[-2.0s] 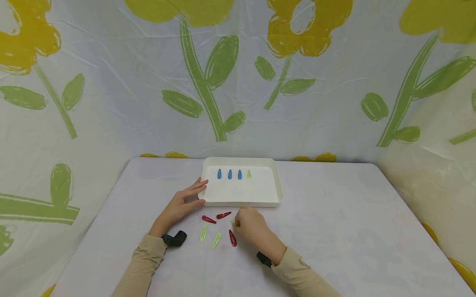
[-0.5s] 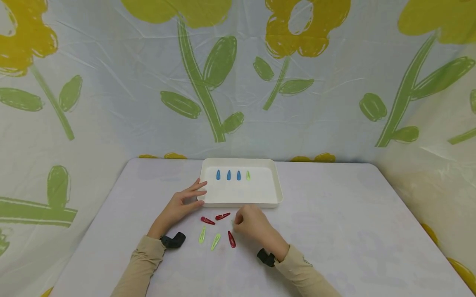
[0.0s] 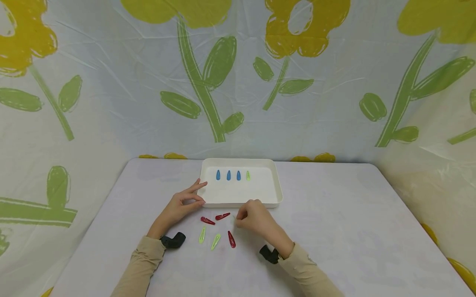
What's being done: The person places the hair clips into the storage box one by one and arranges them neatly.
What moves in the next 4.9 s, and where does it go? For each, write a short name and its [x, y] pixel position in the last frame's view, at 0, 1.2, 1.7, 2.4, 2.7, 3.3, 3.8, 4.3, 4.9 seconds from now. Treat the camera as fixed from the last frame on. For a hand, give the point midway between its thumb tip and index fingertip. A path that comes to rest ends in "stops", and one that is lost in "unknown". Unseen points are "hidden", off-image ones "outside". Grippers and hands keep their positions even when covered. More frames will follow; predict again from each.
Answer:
light green hair clip: hidden [241, 203] [246, 192] [254, 176] [256, 172] [258, 161] [260, 153] [259, 158] [259, 164]
right hand: [239, 224] [244, 207] [249, 196] [256, 177] [258, 173] [260, 161] [262, 154] [261, 158] [261, 162]

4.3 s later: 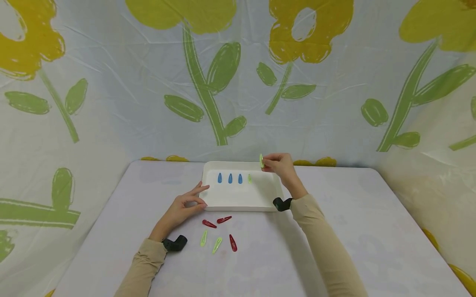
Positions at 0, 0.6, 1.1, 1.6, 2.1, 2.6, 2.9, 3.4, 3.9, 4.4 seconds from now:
light green hair clip: [261, 161] [261, 167] [260, 173] [259, 177] stops
right hand: [264, 161] [263, 165] [263, 172] [262, 178] [262, 179] [262, 179] [263, 180] [264, 180] [260, 172] [259, 170]

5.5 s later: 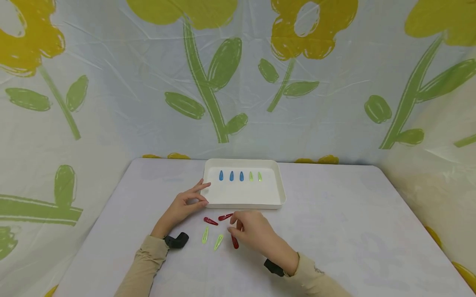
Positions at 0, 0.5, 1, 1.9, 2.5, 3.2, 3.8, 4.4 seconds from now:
red hair clip: [235, 241] [234, 239] [234, 239] [230, 236] [229, 226] [229, 212] [227, 200] [225, 188]
right hand: [231, 229] [232, 242] [233, 243] [232, 241] [230, 230] [230, 216] [229, 204] [226, 193]

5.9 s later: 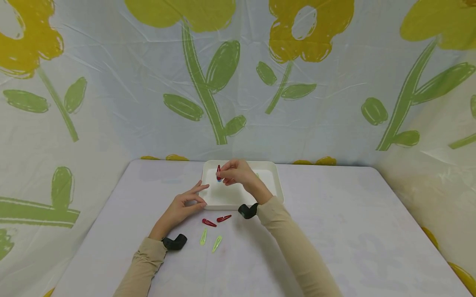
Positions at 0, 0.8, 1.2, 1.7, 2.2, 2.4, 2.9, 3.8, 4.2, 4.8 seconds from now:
red hair clip: [219, 172] [219, 185] [218, 190] stops
right hand: [219, 175] [219, 185] [220, 190] [219, 193] [220, 193] [220, 193] [224, 190] [222, 208] [222, 223] [230, 231]

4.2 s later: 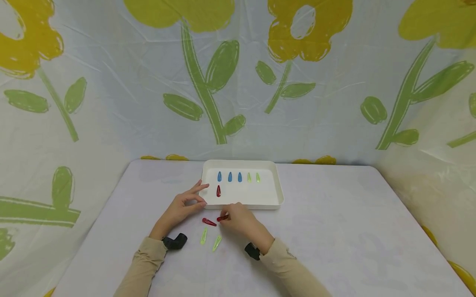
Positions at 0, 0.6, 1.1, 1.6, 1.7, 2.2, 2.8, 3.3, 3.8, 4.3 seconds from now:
red hair clip: [223, 218] [232, 221] hidden hidden hidden hidden [233, 226] [228, 223] [226, 215] [228, 204]
right hand: [222, 223] [230, 230] [238, 237] [237, 236] [237, 236] [238, 234] [232, 227] [228, 222] [228, 214] [229, 203]

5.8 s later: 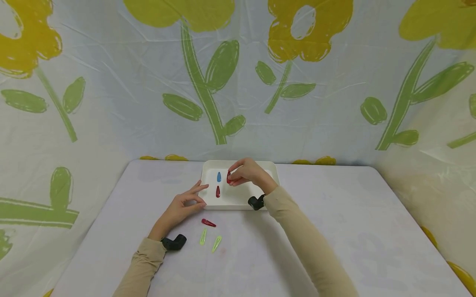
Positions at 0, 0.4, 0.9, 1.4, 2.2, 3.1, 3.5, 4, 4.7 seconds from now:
red hair clip: [228, 177] [229, 180] [230, 187] [228, 190] stops
right hand: [229, 176] [230, 178] [231, 185] [230, 187] [231, 190] [231, 182] [227, 182] [217, 198] [207, 226]

